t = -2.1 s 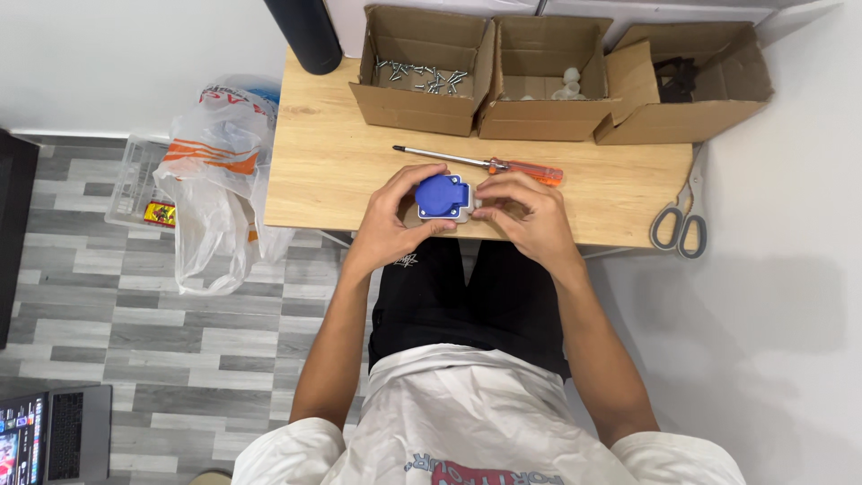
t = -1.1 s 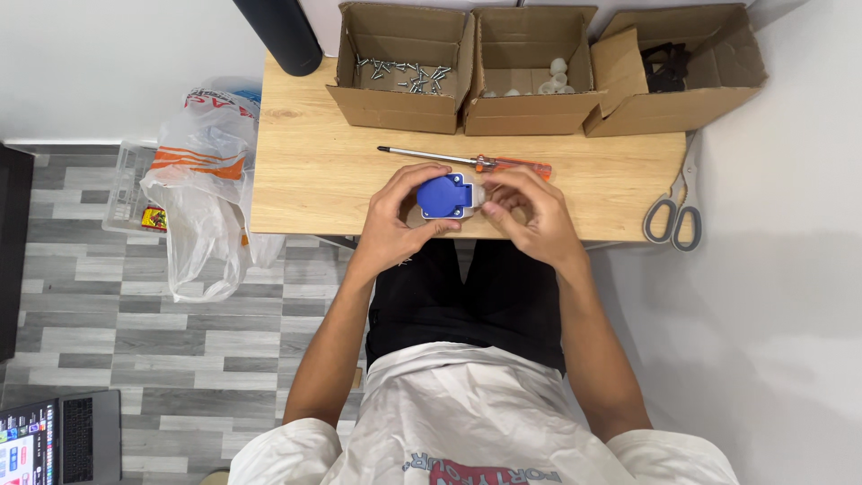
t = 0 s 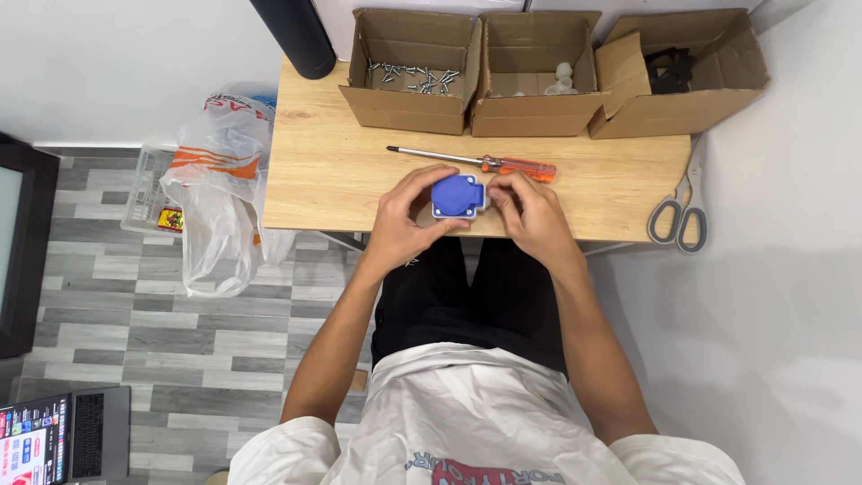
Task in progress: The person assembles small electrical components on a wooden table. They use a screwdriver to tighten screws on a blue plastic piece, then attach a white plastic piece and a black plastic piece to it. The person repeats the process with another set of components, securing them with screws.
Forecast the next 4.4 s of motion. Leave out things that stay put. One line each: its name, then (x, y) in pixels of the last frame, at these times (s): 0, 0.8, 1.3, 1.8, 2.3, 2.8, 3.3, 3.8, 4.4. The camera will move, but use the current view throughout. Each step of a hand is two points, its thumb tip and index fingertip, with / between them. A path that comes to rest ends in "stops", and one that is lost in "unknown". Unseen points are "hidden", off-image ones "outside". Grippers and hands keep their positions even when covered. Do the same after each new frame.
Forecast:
assembled blue and white socket: (458, 197) (456, 192) (390, 229) (237, 279) (214, 240) hidden hidden hidden hidden
small white threaded plug: (488, 197) hidden hidden (235, 266) hidden hidden hidden hidden hidden
left hand: (471, 223)/(455, 171) (471, 215)/(444, 169) (410, 247)/(367, 207) (197, 278)/(239, 250) (185, 244)/(197, 238) (225, 168)/(219, 171) (197, 171)/(186, 167) outside outside
right hand: (491, 190)/(489, 188) (488, 194)/(482, 178) (482, 198)/(477, 196) (476, 202)/(477, 202) (474, 199)/(476, 202) (474, 204)/(474, 201) (478, 203)/(477, 198) (485, 201)/(484, 197) (487, 195)/(484, 198)

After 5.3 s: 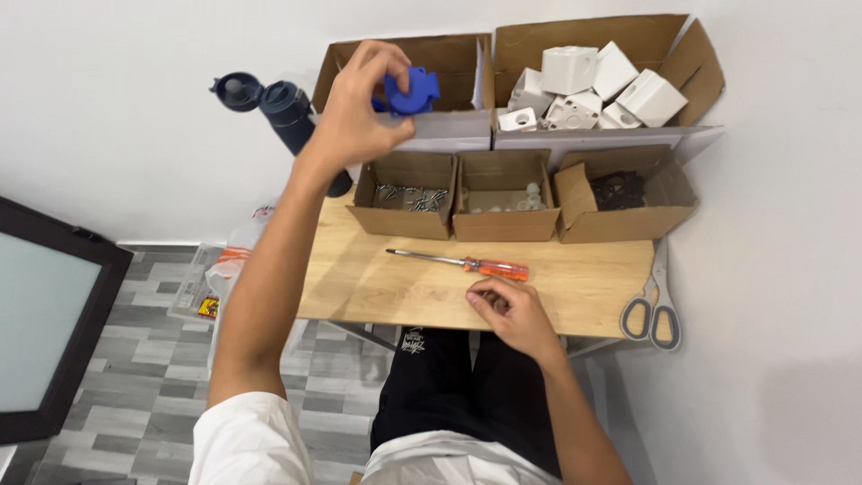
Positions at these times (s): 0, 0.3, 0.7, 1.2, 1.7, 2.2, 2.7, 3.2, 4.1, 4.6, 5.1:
blue socket cover with black core: (411, 90) (420, 227) (445, 273) (449, 292) (451, 292) (454, 291) (458, 293) stops
black rubber gasket: hidden hidden hidden hidden hidden (635, 188) (592, 188) (484, 260) (465, 279) (464, 280) (465, 288)
left hand: (405, 123)/(401, 93) (435, 251)/(425, 194) (459, 293)/(431, 255) (466, 310)/(444, 283) (467, 312)/(446, 282) (470, 311)/(447, 281) (471, 315)/(455, 281) (461, 314)/(461, 273) (469, 309)/(450, 256) (468, 310)/(455, 262) (465, 315)/(458, 265)
right hand: (470, 297)/(469, 295) (475, 295)/(475, 291) (500, 281)/(499, 271) (605, 186)/(621, 178) (643, 200)/(628, 195) (647, 190)/(653, 177) (589, 193)/(600, 160) (485, 257)/(479, 242) (477, 278)/(471, 279) (478, 294)/(472, 292) (473, 302)/(470, 301)

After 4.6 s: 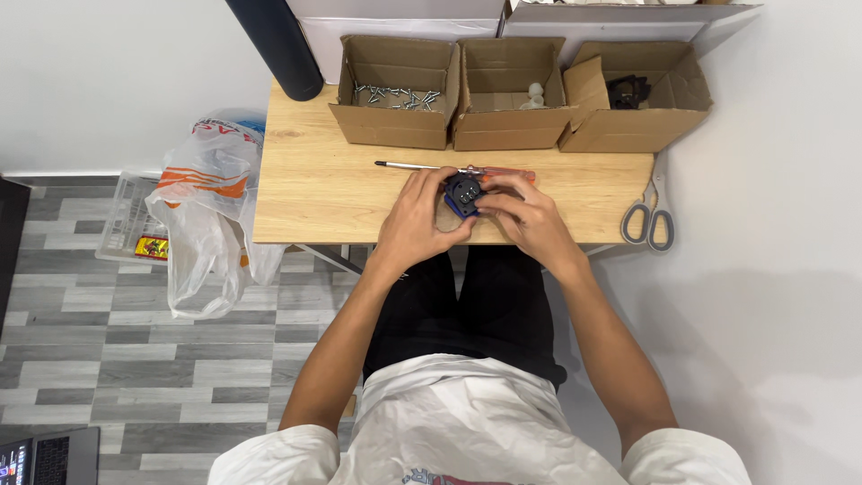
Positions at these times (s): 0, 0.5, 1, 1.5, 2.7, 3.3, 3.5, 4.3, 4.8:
left hand: (470, 224)/(456, 171) (468, 229)/(461, 175) (467, 225)/(460, 177) (463, 221)/(465, 211) (460, 219)/(456, 192) (465, 198)/(465, 193) (464, 194)/(464, 191) (446, 198)/(456, 191) (451, 220)/(457, 221)
right hand: (484, 205)/(477, 204) (478, 214)/(475, 213) (483, 216)/(475, 218) (483, 215)/(472, 216) (477, 191)/(474, 180) (482, 192)/(485, 188) (483, 187)/(487, 186) (487, 206)/(479, 197) (479, 219)/(478, 214)

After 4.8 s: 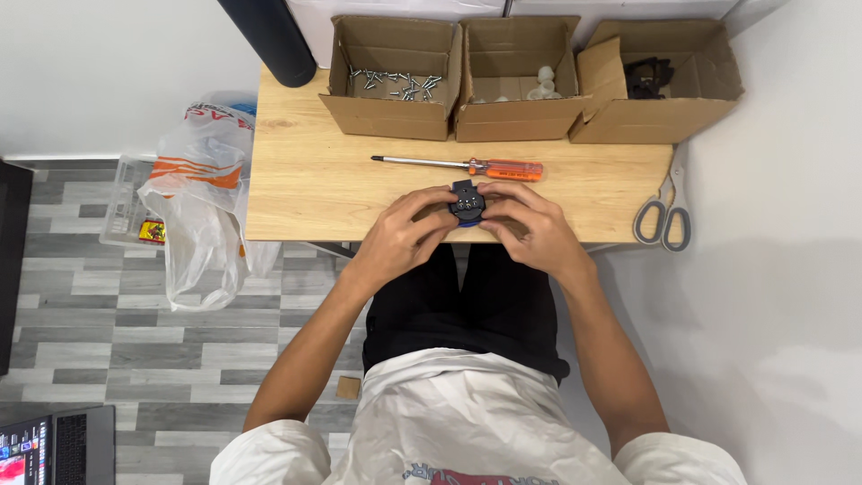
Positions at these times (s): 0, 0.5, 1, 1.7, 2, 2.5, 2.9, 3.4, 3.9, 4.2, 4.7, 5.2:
blue socket cover with black core: (466, 203) (466, 207) (460, 203) (440, 196) (435, 189) (429, 189) (416, 180) (440, 188) (479, 202) stops
black rubber gasket: (466, 201) (466, 205) (461, 204) (441, 198) (436, 191) (432, 191) (418, 183) hidden hidden hidden hidden hidden
white plastic socket housing: hidden hidden hidden outside outside (598, 59) (500, 185) (477, 205) (486, 217) stops
left hand: (453, 223)/(458, 223) (459, 235)/(455, 225) (460, 231)/(461, 174) (443, 218)/(443, 167) (445, 213)/(436, 157) (442, 213)/(430, 157) (434, 212)/(408, 149) (448, 211)/(434, 156) (490, 231)/(492, 186) (489, 229)/(494, 190) stops
right hand: (482, 221)/(481, 216) (476, 230)/(475, 219) (485, 215)/(487, 205) outside outside (574, 99)/(620, 19) (486, 215)/(511, 153) (471, 234)/(481, 181) stops

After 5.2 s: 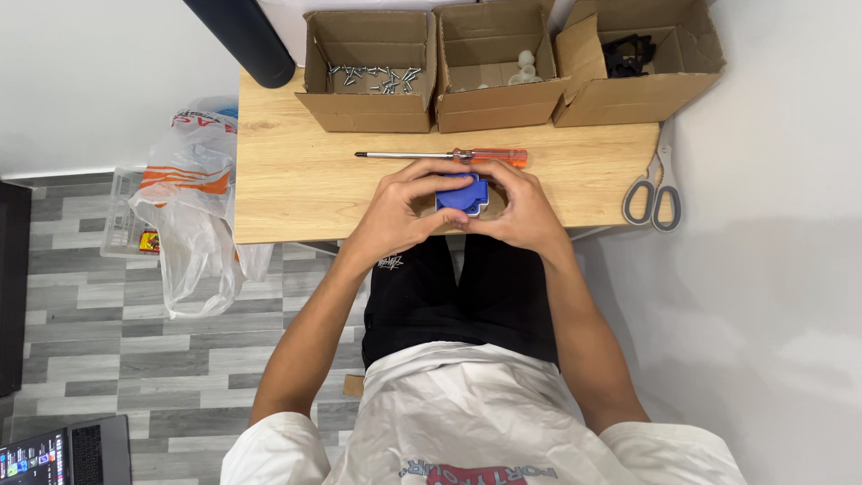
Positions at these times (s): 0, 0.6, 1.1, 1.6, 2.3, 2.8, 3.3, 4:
blue socket cover with black core: (462, 193) (460, 193) (463, 192) (462, 191) (421, 172) (422, 172) (427, 172) (428, 176)
white plastic socket housing: (469, 207) (461, 209) (462, 210) (460, 208) (438, 192) stops
small white threaded plug: hidden hidden hidden hidden (489, 167) (472, 181) (467, 180) (467, 186)
left hand: (469, 220)/(471, 183) (467, 224)/(471, 183) (469, 226)/(472, 185) (469, 227)/(470, 182) (443, 210)/(423, 154) (443, 211)/(423, 156) (443, 211)/(427, 156) (443, 214)/(429, 161)
right hand: (457, 223)/(462, 172) (499, 136)/(497, 87) (493, 75)/(487, 61) (502, 75)/(496, 75) (490, 171)/(491, 150) (475, 186)/(472, 170) (472, 191)/(464, 183) (470, 194)/(466, 193)

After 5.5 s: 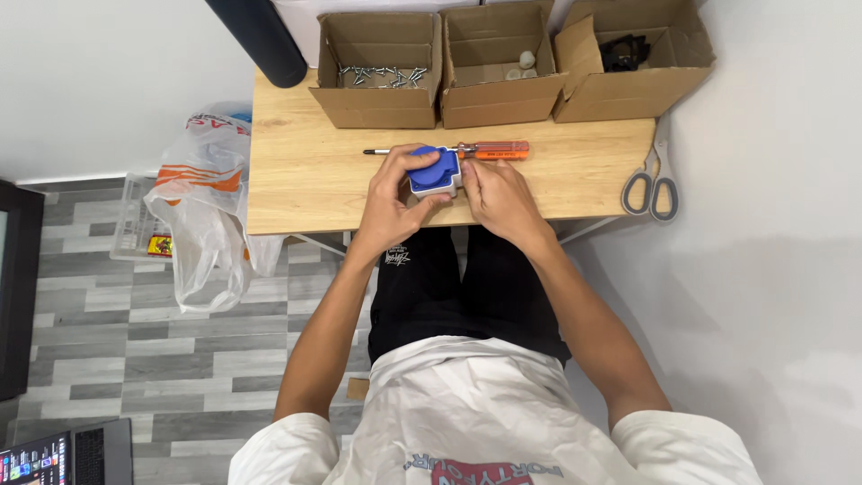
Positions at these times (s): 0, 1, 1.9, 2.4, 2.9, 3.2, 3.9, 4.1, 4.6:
orange-handled screwdriver: (450, 150) (450, 150) (450, 150) (450, 150) (450, 150) (450, 150) (450, 150) (450, 150) (484, 145)
left hand: (452, 199)/(437, 156) (404, 41)/(397, 30) (387, 83)/(407, 88) (400, 74)/(399, 63) (412, 141)/(415, 132) (421, 182)/(422, 177) (423, 186)/(424, 186) (423, 184)/(421, 184) (430, 186)/(424, 180)
right hand: (463, 167)/(471, 190) (483, 161)/(490, 137) (482, 155)/(489, 137) (485, 157)/(491, 139) (487, 159)/(491, 140) (487, 161)/(490, 141) (486, 161)/(491, 142) (485, 161)/(488, 142) (514, 158)/(522, 138)

